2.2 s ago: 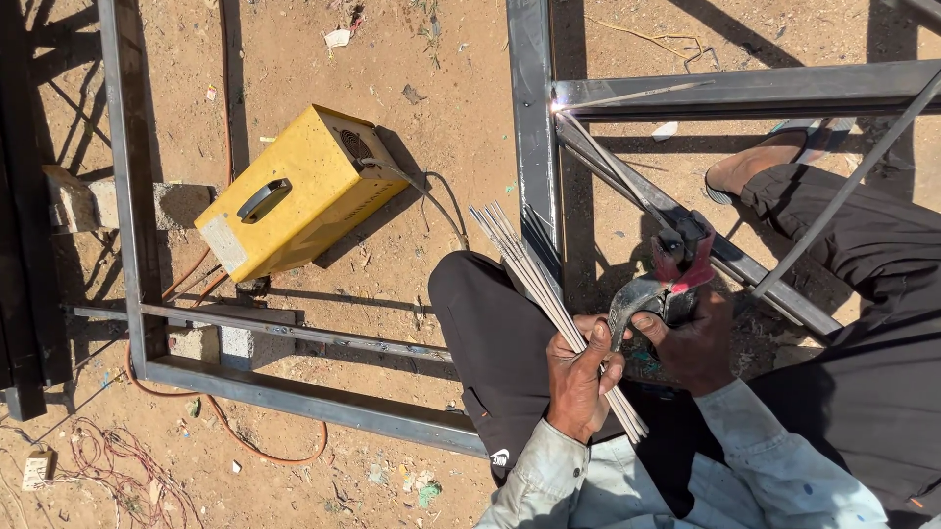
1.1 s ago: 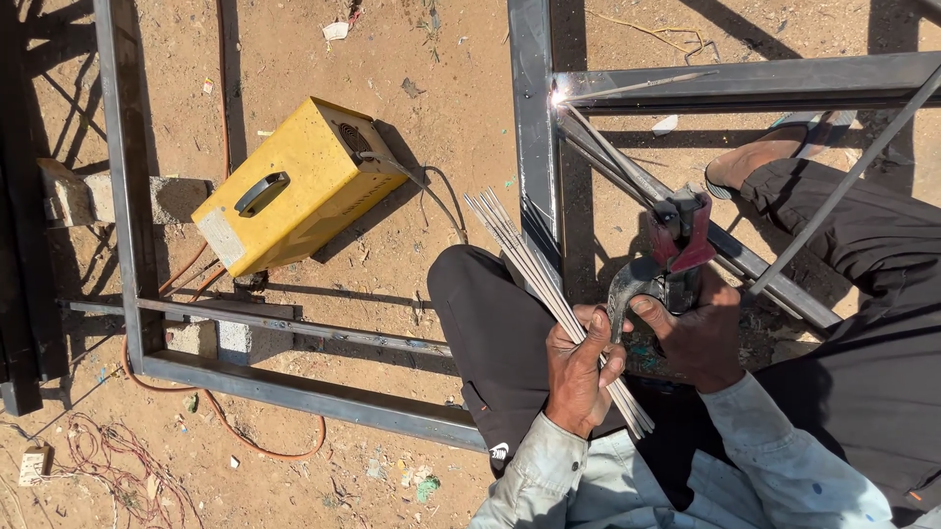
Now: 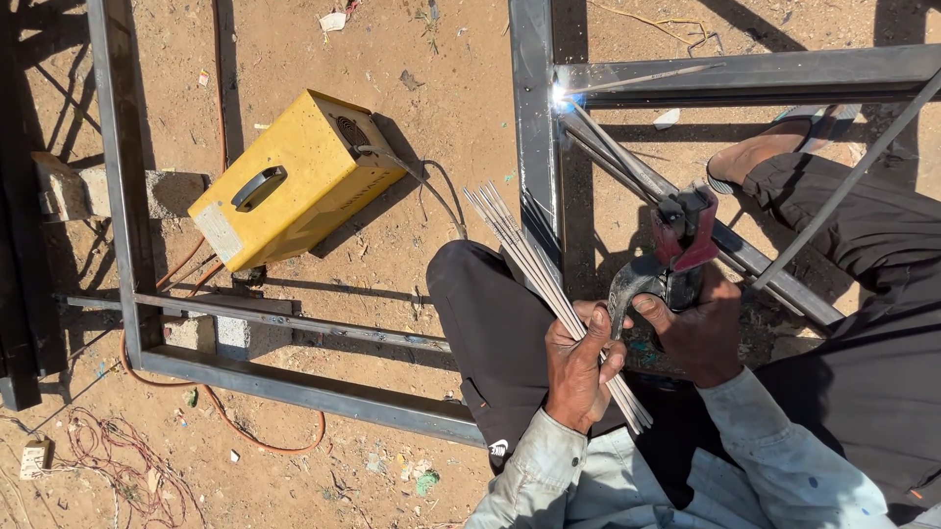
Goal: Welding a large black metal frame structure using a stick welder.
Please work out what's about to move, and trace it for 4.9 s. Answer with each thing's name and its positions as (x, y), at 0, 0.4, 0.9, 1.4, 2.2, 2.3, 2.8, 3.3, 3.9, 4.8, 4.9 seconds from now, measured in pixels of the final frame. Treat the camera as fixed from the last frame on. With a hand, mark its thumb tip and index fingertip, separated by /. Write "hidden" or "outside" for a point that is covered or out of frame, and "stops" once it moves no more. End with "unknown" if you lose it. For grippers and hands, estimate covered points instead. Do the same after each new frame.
red and black electrode holder: (675, 264) (675, 265) (674, 262) (674, 263) (713, 278) (706, 275) (687, 265) (688, 265) (689, 263) (701, 261) (700, 262)
bent welding electrode: (616, 150) (614, 148) (617, 149) (615, 152) (654, 147) (643, 144) (626, 149) (628, 150) (628, 150) (638, 144) (637, 144)
left hand: (596, 308)/(611, 319) (596, 308)/(610, 319) (595, 308)/(611, 317) (596, 308)/(611, 320) (626, 327)/(632, 322) (621, 325)/(630, 321) (613, 318)/(621, 309) (613, 318)/(621, 310) (610, 318)/(618, 308) (614, 325)/(622, 318) (613, 325)/(620, 318)
right hand: (630, 300)/(663, 266) (630, 299)/(660, 266) (629, 299)/(664, 272) (628, 297)/(656, 266) (677, 312)/(685, 299) (668, 310)/(674, 294) (649, 300)/(665, 290) (652, 300)/(659, 293) (653, 297)/(653, 292) (673, 295)/(662, 295) (671, 295)/(660, 298)

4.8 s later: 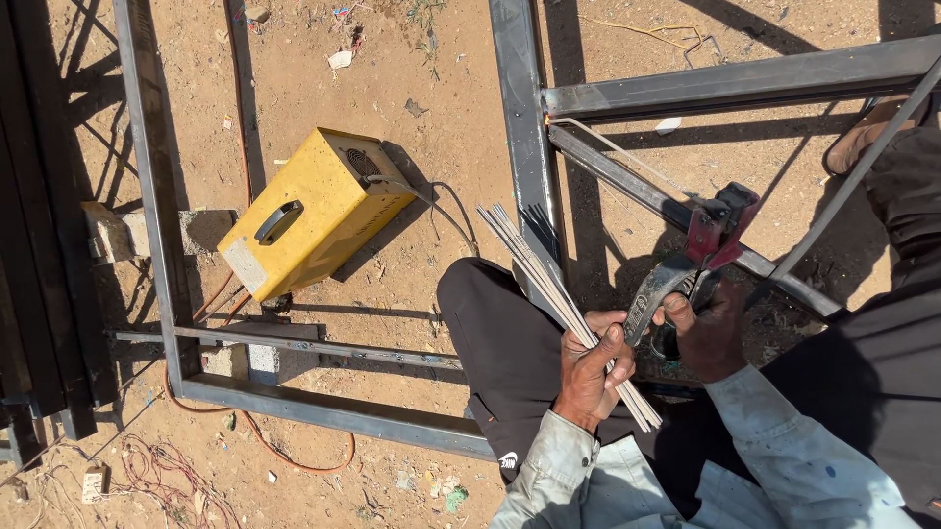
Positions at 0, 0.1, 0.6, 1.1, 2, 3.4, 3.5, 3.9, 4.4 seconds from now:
red and black electrode holder: (695, 264) (694, 265) (691, 263) (687, 261) (687, 270) (684, 276) stops
bent welding electrode: (625, 154) (624, 155) (622, 156) (616, 156) (622, 158) (618, 176) stops

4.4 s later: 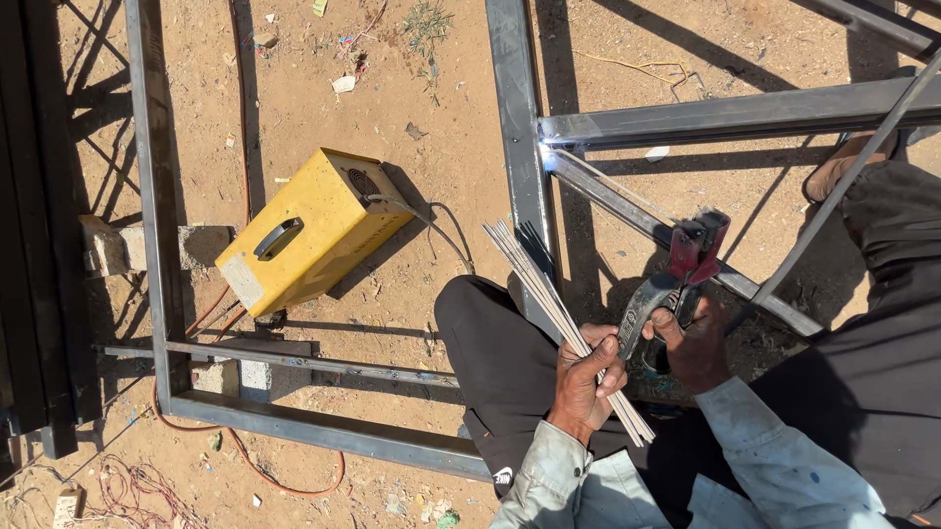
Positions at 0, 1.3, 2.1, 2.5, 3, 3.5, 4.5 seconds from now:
right hand: (655, 310)/(657, 302) (649, 306)/(650, 312) stops

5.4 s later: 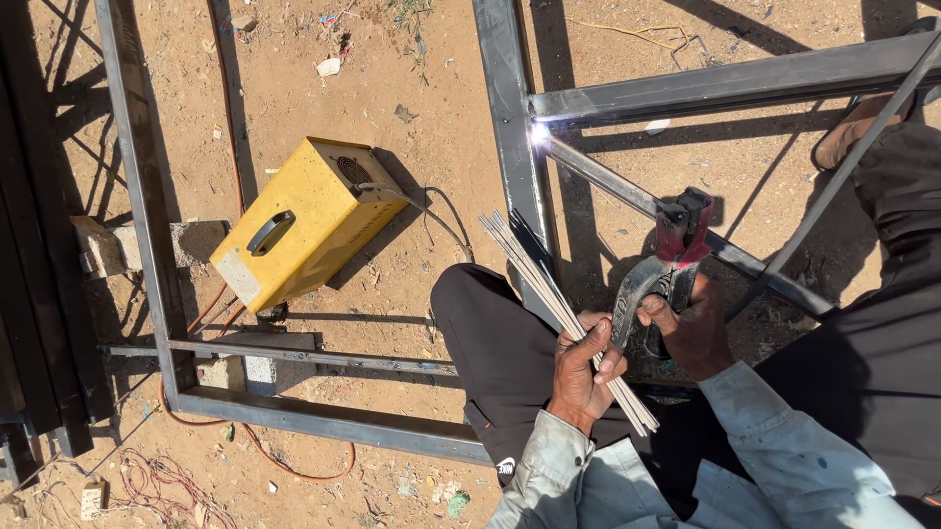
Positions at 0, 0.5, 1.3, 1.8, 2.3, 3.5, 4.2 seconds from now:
red and black electrode holder: (672, 262) (672, 264) (669, 266) (670, 267) (668, 266) (666, 267) (911, 341)
bundle of welding rods: (568, 323) (569, 325) (568, 327) (568, 327) (567, 328) (567, 328) (391, 322)
bent welding electrode: (603, 169) (605, 173) (599, 173) (602, 177) (598, 175) (598, 176) outside
left hand: (600, 323)/(603, 322) (601, 325)/(604, 324) (601, 327)/(603, 326) (601, 329)/(605, 327) (600, 330)/(602, 327) (601, 330)/(603, 328) (424, 314)/(419, 292)
right hand: (642, 297)/(644, 304) (642, 299)/(642, 303) (642, 302)/(642, 304) (644, 303)/(644, 301) (639, 303)/(642, 310) (639, 301)/(641, 310) outside/(919, 317)

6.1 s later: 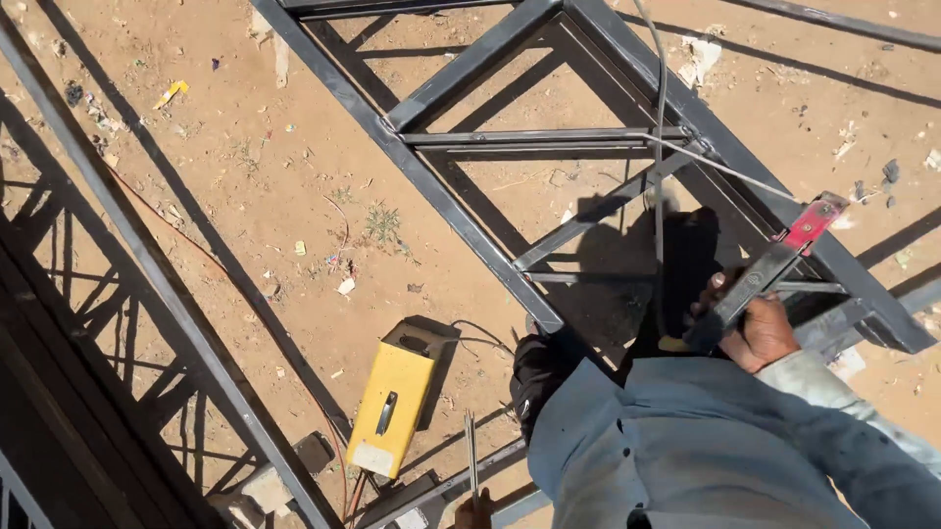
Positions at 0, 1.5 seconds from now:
red and black electrode holder: (765, 272) (734, 448)
bent welding electrode: (720, 166) (776, 371)
right hand: (727, 283)/(734, 278) (674, 436)/(688, 426)

